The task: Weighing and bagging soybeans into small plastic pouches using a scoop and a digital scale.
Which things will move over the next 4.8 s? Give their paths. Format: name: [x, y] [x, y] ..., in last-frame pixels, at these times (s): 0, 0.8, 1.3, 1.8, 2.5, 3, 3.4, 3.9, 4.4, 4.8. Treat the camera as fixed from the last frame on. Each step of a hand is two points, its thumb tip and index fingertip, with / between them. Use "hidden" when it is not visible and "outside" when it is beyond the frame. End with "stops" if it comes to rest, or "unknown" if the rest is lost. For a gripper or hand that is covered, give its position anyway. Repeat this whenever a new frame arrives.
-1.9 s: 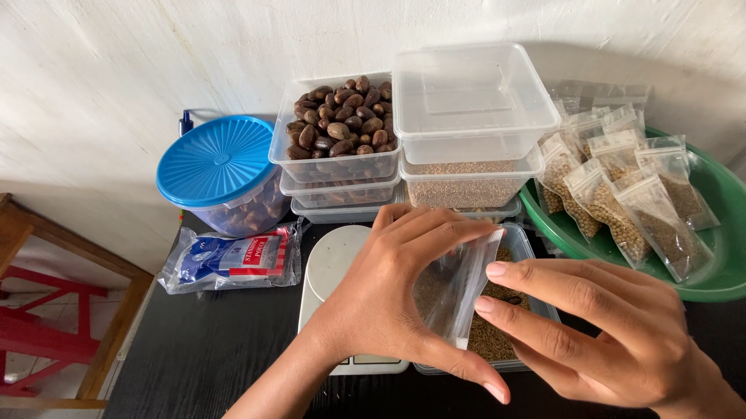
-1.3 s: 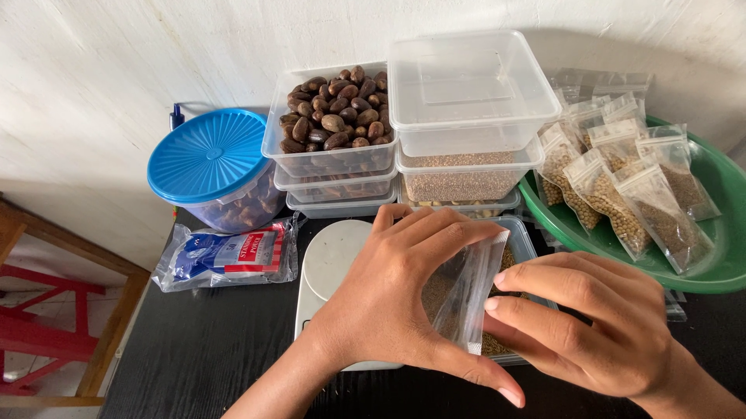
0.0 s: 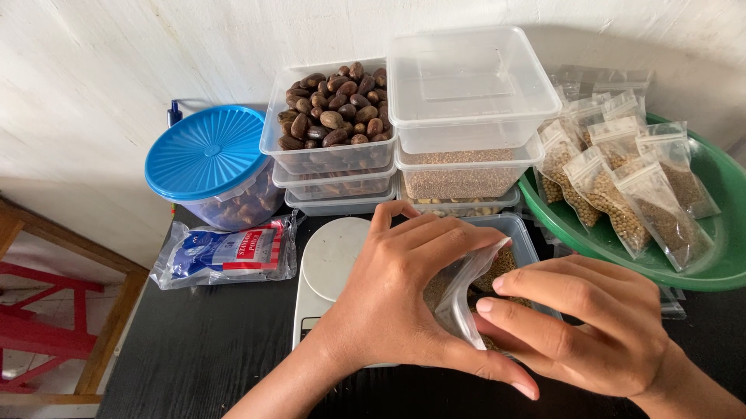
left hand: [519, 394]/[503, 249] [514, 401]/[500, 240] [498, 398]/[502, 236] [500, 403]/[503, 232] [497, 404]/[502, 240] [496, 405]/[504, 247] [494, 394]/[495, 249] [500, 402]/[497, 251] [495, 390]/[487, 240] [504, 387]/[496, 245]
right hand: [477, 321]/[487, 305] [495, 296]/[499, 275] [485, 303]/[487, 284] [498, 289]/[499, 267] [496, 283]/[499, 268] [495, 297]/[508, 288] [497, 293]/[493, 287] [488, 308]/[483, 293] [488, 300]/[479, 289] [490, 294]/[482, 293]

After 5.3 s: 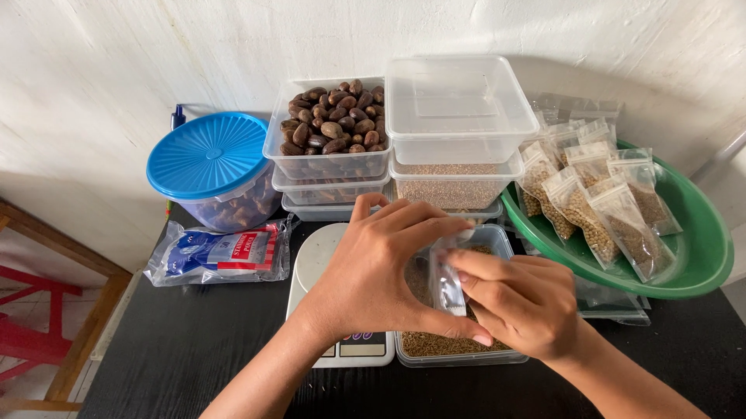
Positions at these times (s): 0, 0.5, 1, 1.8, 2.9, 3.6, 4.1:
small clear zip pouch: [441, 276] [442, 279] [449, 289] [445, 284] [379, 286] stops
large black measuring scoop: hidden hidden hidden hidden [433, 267] [431, 288] [435, 300]
left hand: [483, 344]/[474, 230] [484, 341]/[478, 234] [487, 352]/[491, 241] [471, 324]/[484, 250] [408, 317]/[392, 256] stops
right hand: [462, 281]/[471, 286] [459, 302]/[461, 298] [458, 338]/[456, 318] [459, 334]/[451, 301] [462, 275]/[460, 272] [465, 308]/[438, 301] [459, 288]/[454, 307]

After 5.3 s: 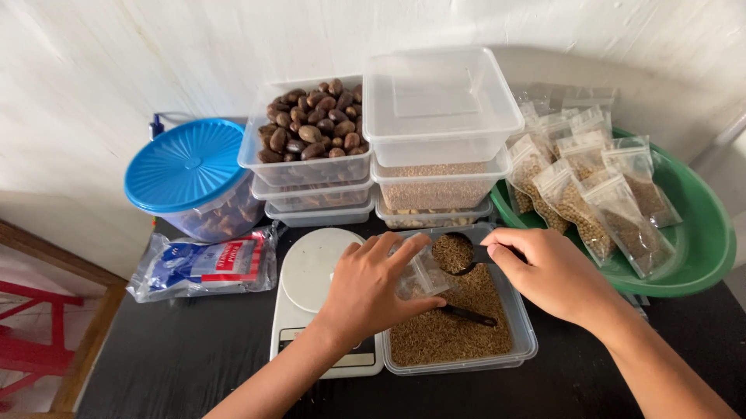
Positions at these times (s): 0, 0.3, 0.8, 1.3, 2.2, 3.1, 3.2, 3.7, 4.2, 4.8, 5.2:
small clear zip pouch: [420, 270] [418, 278] [418, 279] [416, 274] [414, 271] [406, 270] [406, 271] [401, 259] [408, 268] [403, 262] [403, 263]
large black measuring scoop: [464, 253] [458, 261] [454, 262] [444, 262] [447, 254] [437, 255] [439, 255] [467, 234] [475, 263] [410, 310] [433, 316]
left hand: [445, 303]/[426, 239] [446, 306]/[424, 246] [443, 301]/[421, 245] [443, 292]/[416, 239] [447, 288]/[416, 229] [445, 292]/[407, 229] [446, 291]/[407, 227] [437, 274]/[406, 219] [433, 277]/[411, 231] [428, 271]/[405, 225] [428, 271]/[409, 228]
right hand: [489, 248]/[477, 257] [484, 263]/[475, 268] [474, 276]/[471, 277] [465, 283]/[463, 272] [463, 288]/[464, 279] [456, 289]/[459, 274] [458, 286]/[460, 277] [486, 251]/[491, 249] [468, 260]/[474, 262] [427, 326]/[412, 320] [427, 302]/[423, 322]

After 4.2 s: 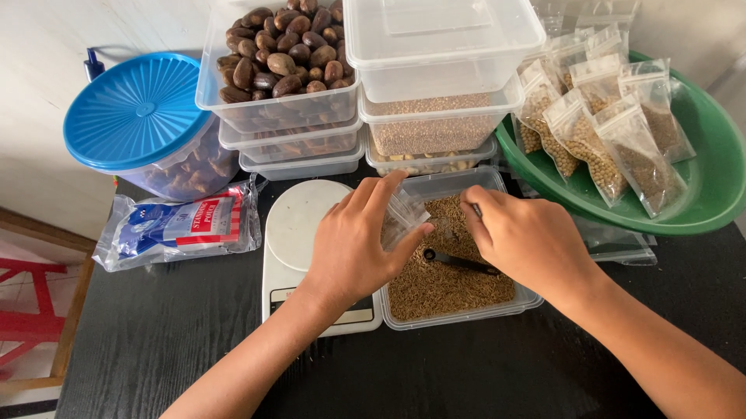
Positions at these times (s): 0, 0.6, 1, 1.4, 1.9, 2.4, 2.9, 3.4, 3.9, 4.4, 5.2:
small clear zip pouch: [402, 219] [398, 211] [398, 213] [390, 205] [408, 239] [418, 245] [423, 245] [419, 243] [413, 241] [367, 212] [330, 209]
large black measuring scoop: [476, 209] [407, 263] [431, 268] [444, 243] [476, 204] [466, 217] [461, 227] [455, 222] [449, 216] [483, 221] [449, 185]
left hand: [431, 227]/[405, 176] [425, 221]/[397, 170] [425, 220]/[403, 173] [422, 221]/[395, 171] [429, 264]/[415, 201] [444, 266]/[425, 203] [448, 264]/[427, 201] [453, 258]/[424, 194] [454, 261]/[415, 189] [398, 250]/[392, 154] [353, 238]/[334, 171]
right hand: [468, 207]/[474, 209] [424, 279]/[408, 273] [424, 254]/[419, 274] [453, 202]/[438, 226] [506, 167]/[485, 187] [494, 199]/[476, 206] [479, 245]/[467, 233] [469, 268]/[468, 264] [471, 257]/[467, 261] [500, 198]/[485, 211] [446, 229]/[449, 204]

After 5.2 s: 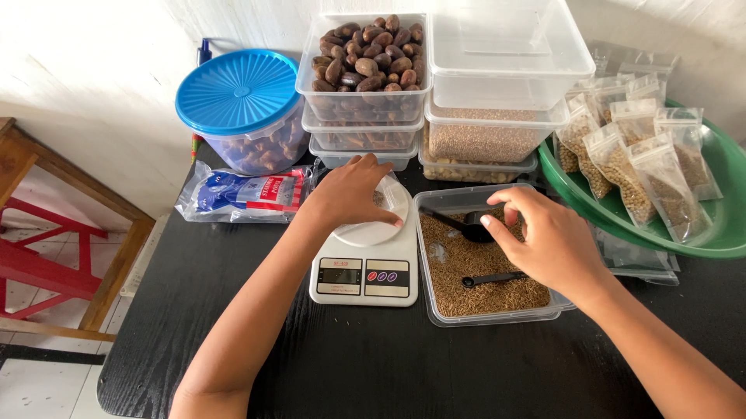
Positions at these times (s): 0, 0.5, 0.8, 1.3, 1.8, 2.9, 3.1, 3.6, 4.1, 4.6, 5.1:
small clear zip pouch: [379, 200] [361, 204] [361, 204] [361, 204] [361, 204] [359, 202] [368, 211] [374, 228] [382, 247] [374, 242] [374, 243]
open clear tub of brown seeds: [491, 256] [493, 251] [501, 229] stops
left hand: [399, 225]/[389, 167] [390, 196]/[390, 141] [389, 185]/[388, 148] [326, 198]/[316, 186] [345, 211]/[324, 177] [358, 228]/[336, 186] [364, 236]/[345, 195] [382, 257]/[358, 199] [398, 271]/[366, 215] [388, 263]/[359, 209] [390, 264]/[359, 208]
right hand: [488, 223]/[492, 203] [423, 342]/[411, 317] [450, 295]/[431, 285] [405, 234]/[399, 223] [395, 226]/[394, 184] [397, 212]/[389, 179] [400, 221]/[398, 188] [385, 255]/[384, 224] [402, 279]/[400, 251] [404, 290]/[386, 257] [402, 286]/[390, 242]

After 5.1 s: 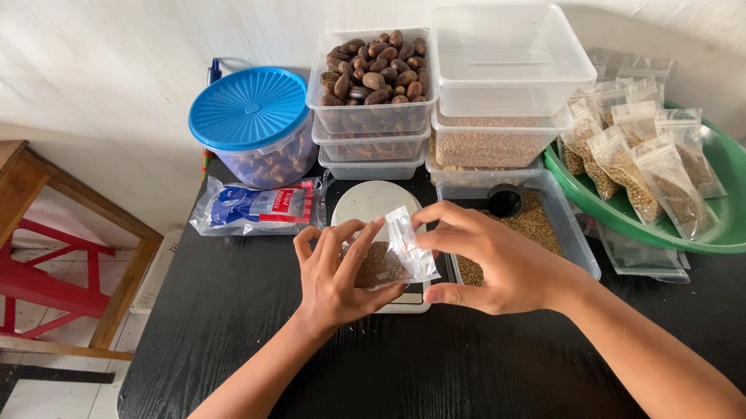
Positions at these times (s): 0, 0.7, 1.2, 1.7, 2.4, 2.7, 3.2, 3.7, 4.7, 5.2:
small clear zip pouch: [390, 254] [397, 257] [444, 212] [445, 219] [444, 213] [448, 216] [452, 226] [459, 228] [455, 218] [446, 210]
large black measuring scoop: [502, 201] [502, 201] [499, 199] [496, 196] [492, 228] [496, 223] [529, 193] [517, 194] [502, 189] [488, 176]
left hand: [409, 275]/[377, 220] [413, 284]/[384, 222] [475, 243]/[445, 178] [461, 246]/[442, 187] [461, 229]/[448, 171] [467, 238]/[449, 176] [463, 243]/[454, 194] [470, 247]/[457, 194] [467, 241]/[451, 182] [464, 231]/[441, 170]
right hand: [426, 297]/[410, 252] [452, 258]/[420, 239] [490, 209]/[483, 194] [500, 196]/[501, 194] [493, 213]/[485, 222] [501, 189]/[489, 212] [556, 155]/[535, 168] [548, 167]/[528, 177] [518, 212]/[505, 202] [510, 213]/[496, 193]

